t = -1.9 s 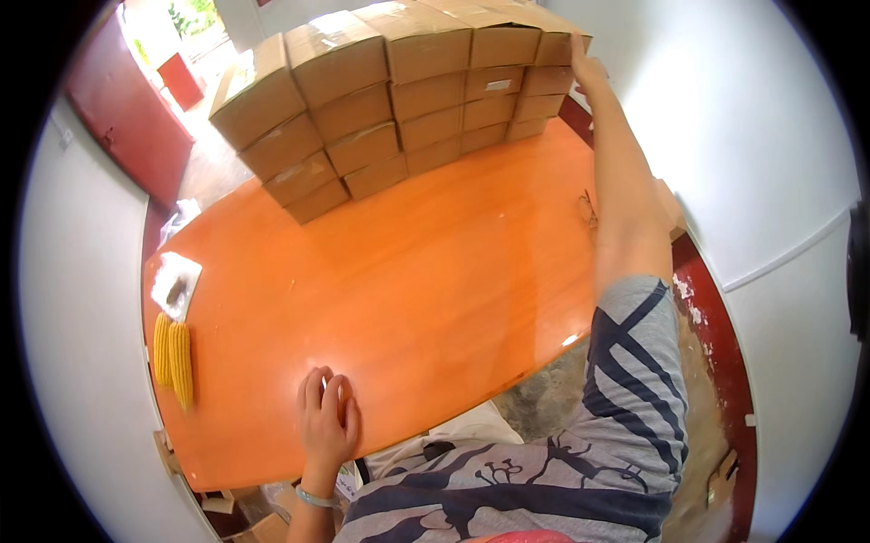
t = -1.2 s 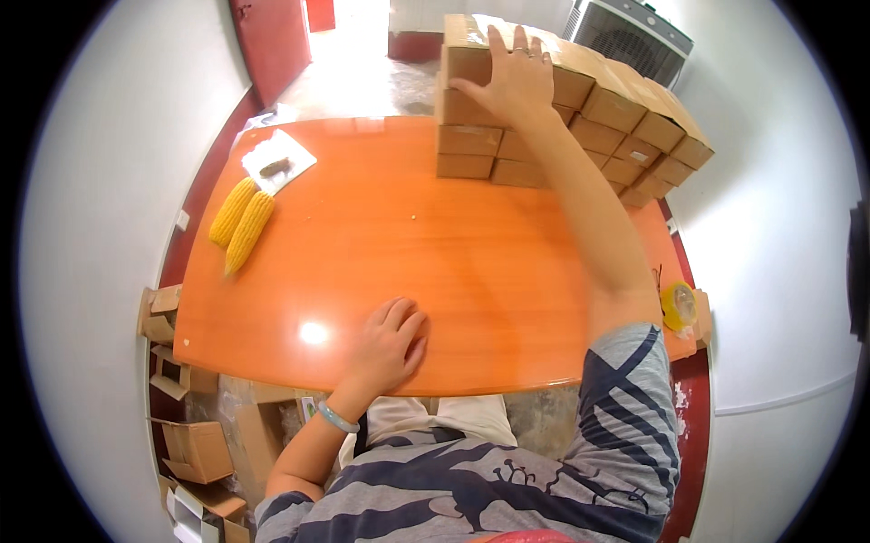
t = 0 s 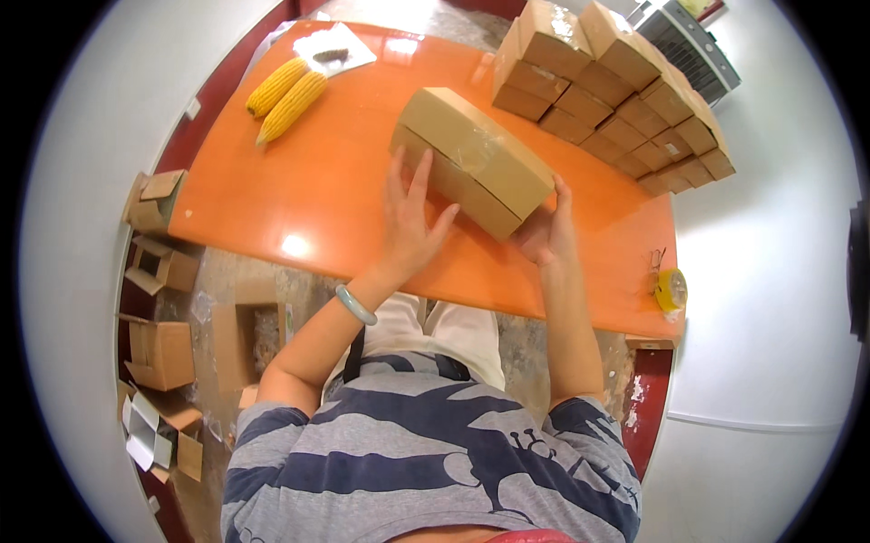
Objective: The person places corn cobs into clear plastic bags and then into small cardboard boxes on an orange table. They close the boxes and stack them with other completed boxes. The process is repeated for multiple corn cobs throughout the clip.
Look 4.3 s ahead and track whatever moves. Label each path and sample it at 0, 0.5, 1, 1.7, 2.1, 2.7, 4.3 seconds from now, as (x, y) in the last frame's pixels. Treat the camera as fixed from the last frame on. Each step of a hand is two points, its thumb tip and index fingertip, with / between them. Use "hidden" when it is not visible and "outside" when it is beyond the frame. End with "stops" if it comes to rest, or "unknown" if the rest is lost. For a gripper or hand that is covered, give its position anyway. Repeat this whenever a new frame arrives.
small brown cardboard box: (472, 162) (451, 199) (441, 199) (441, 202) (477, 188) (479, 193) (449, 239)
left hand: (451, 203)/(422, 150) (437, 207)/(429, 177) (452, 222)/(434, 207) (387, 203)/(389, 209) (383, 218)/(394, 225) (465, 185)/(475, 166) (411, 255)/(468, 275)
right hand: (558, 174)/(522, 186) (504, 235)/(501, 213) (458, 249)/(499, 196) (466, 239)/(503, 192) (538, 199)/(534, 194) (485, 223)/(478, 213) (487, 314)/(491, 287)

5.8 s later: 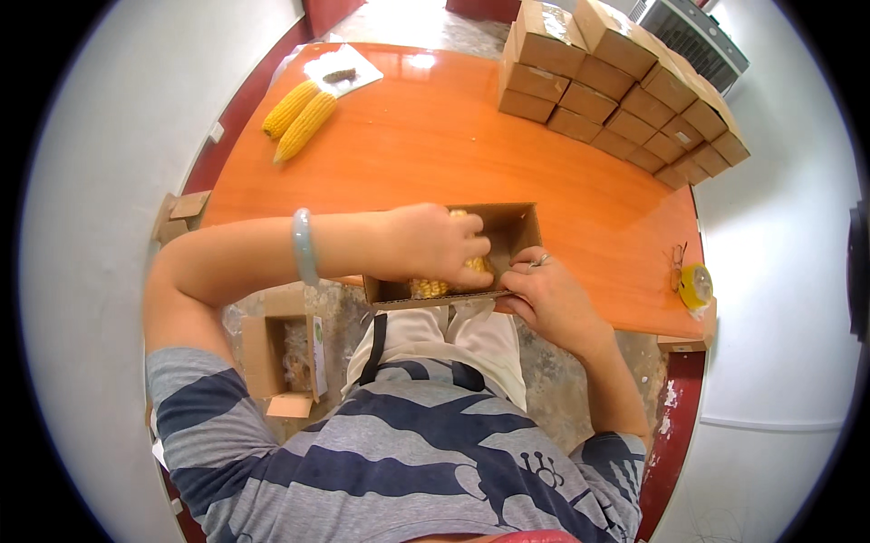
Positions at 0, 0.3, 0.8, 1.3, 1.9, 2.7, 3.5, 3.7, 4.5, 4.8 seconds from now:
small brown cardboard box: (455, 254) (455, 263) (467, 249) (465, 261) (455, 254) (466, 251) (473, 223) (483, 223) (484, 239) (478, 239)
bagged corn cob with dark spots: hidden (457, 272) (462, 270) (463, 263) (380, 117) (340, 168) stops
bagged yellow corn cob: (466, 244) (419, 173) (319, 163) (305, 168) (299, 172) stops
bagged yellow corn cob: (432, 284) (398, 222) (327, 184) (317, 190) stops
left hand: (433, 267)/(484, 278) (397, 229)/(453, 133) (336, 199)/(312, 134) (331, 209)/(287, 157) (406, 297)/(414, 237) (386, 269)/(421, 214) (404, 151)/(420, 139) (438, 238)/(449, 221) (455, 290)/(464, 255) (417, 303)/(431, 277)
right hand: (503, 305)/(508, 290) (508, 292)/(504, 273) (452, 273)/(483, 254) (466, 272)/(474, 242) (374, 124)/(388, 104) (409, 123)/(413, 114) (488, 281)/(493, 265) (484, 290)/(486, 272) (503, 276)/(512, 242) (511, 273)/(510, 250)

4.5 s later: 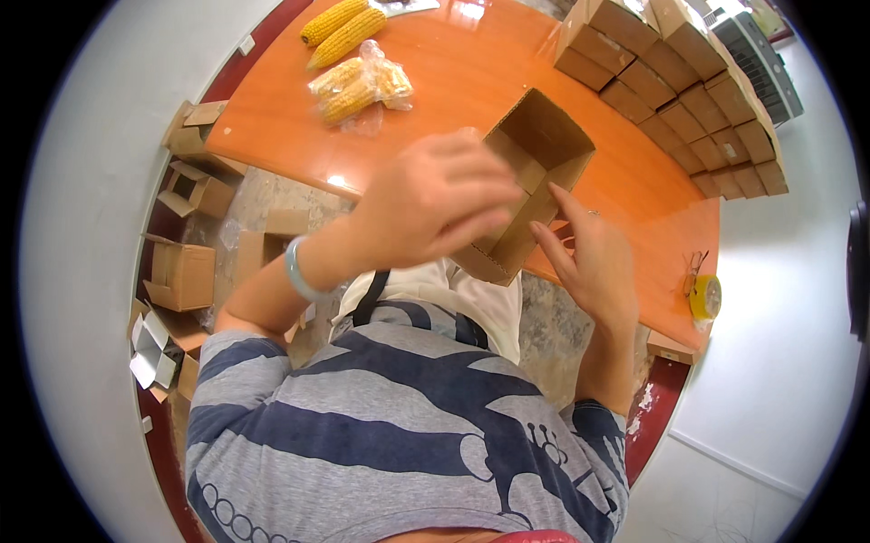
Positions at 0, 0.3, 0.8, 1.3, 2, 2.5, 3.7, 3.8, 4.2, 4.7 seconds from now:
small brown cardboard box: (523, 183) (516, 183) (544, 164) stops
bagged corn cob with dark spots: (390, 80) (390, 80) (390, 80) (390, 80) (400, 70) (392, 96) (493, 225) (491, 230) (471, 263) (617, 147)
bagged yellow corn cob: (337, 77) (337, 77) (354, 70) (345, 81) (333, 80) (317, 93) stops
left hand: (494, 222)/(511, 188) (443, 232)/(466, 206) (372, 100)/(352, 51) (370, 115)/(335, 75) (362, 107)/(321, 71) (336, 125)/(336, 75) (461, 243)/(468, 173) (458, 242)/(468, 180) (430, 242)/(451, 213) (481, 214)/(509, 178)
right hand: (540, 224)/(554, 193) (548, 223)/(551, 200) (556, 212)/(562, 189) (400, 124)/(398, 116) (404, 94)/(423, 82) (404, 123)/(392, 103) (492, 265)/(492, 189) (488, 273)/(487, 193) (471, 301)/(457, 201) (594, 193)/(607, 136)

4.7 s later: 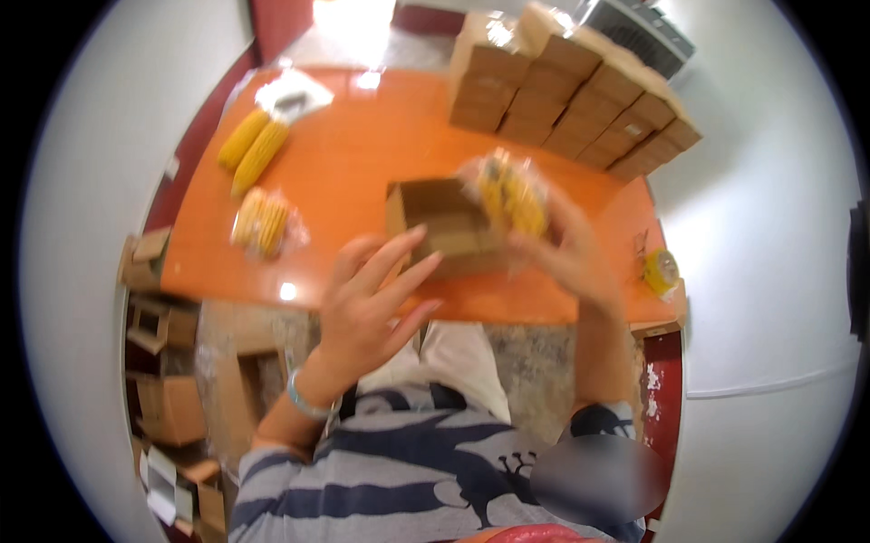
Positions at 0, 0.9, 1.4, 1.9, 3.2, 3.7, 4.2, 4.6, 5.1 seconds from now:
bagged corn cob with dark spots: (511, 195) (420, 232) hidden hidden hidden hidden hidden hidden hidden
bagged yellow corn cob: (249, 219) (249, 219) (249, 219) (249, 219) (221, 200) (368, 207) (401, 192) (463, 216) (444, 220)
left hand: (417, 296)/(428, 259) (424, 289)/(432, 257) (417, 288)/(438, 261) (415, 281)/(436, 251) (226, 216)/(218, 214) (363, 248)/(349, 201) (415, 280)/(392, 208) (421, 289)/(431, 254) (407, 278)/(410, 239)
right hand: (503, 244)/(501, 187) (429, 237)/(433, 230) (407, 254)/(415, 253) (418, 250)/(424, 245) (447, 256)/(436, 238) (378, 253)/(365, 206) (420, 216)/(418, 177) (454, 216)/(461, 218) (438, 228)/(454, 222)

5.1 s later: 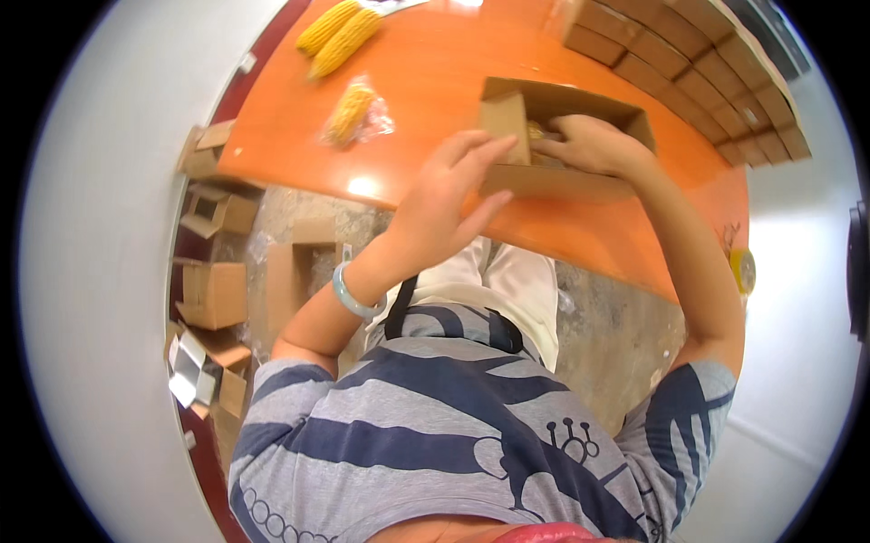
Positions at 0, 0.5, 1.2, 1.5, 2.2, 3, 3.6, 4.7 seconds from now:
small brown cardboard box: (563, 138) (563, 138) (563, 138) (563, 138) (563, 145) (561, 147) (552, 151) (542, 163)
bagged yellow corn cob: (351, 111) (355, 105) (529, 59) (555, 59) (590, 137) (562, 153) (562, 153) hidden
left hand: (491, 185)/(503, 141) (361, 113)/(339, 97) (536, 81)/(521, 33) (533, 92)/(542, 31) (527, 164)/(531, 144) (502, 169)/(511, 157) (509, 144)/(516, 117) (495, 143)/(504, 131)
right hand: (534, 143)/(552, 143) (590, 136)/(576, 117) (586, 122)/(578, 104) (574, 91)/(564, 76) (578, 124)/(599, 146) (620, 113)/(639, 122) (617, 169)/(635, 141) (611, 177)/(620, 168)

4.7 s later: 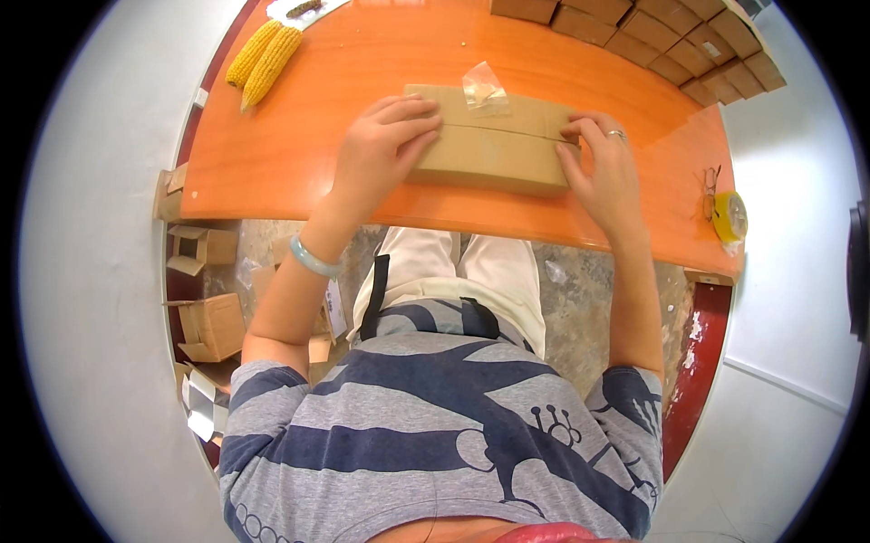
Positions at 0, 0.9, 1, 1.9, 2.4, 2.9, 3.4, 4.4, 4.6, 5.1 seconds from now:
small brown cardboard box: (489, 140) (485, 138) (483, 138) (493, 124) (495, 127) (495, 126) (496, 125) (496, 119) (499, 138) (492, 163)
left hand: (427, 131)/(434, 117) (477, 170)/(473, 116) (477, 173)/(472, 116) (483, 162)/(491, 113) (481, 164)/(491, 114) (487, 160)/(492, 112) (490, 160)/(491, 113) (490, 167)/(510, 114) (480, 185)/(513, 136) (441, 196)/(488, 156)
right hand: (562, 142)/(571, 130) (516, 104)/(506, 94) (517, 106)/(508, 97) (513, 172)/(510, 164) (515, 196)/(519, 180) (515, 174)/(509, 174) (514, 171)/(512, 178) (545, 166)/(578, 130) (547, 189)/(588, 139) (527, 244)/(580, 145)

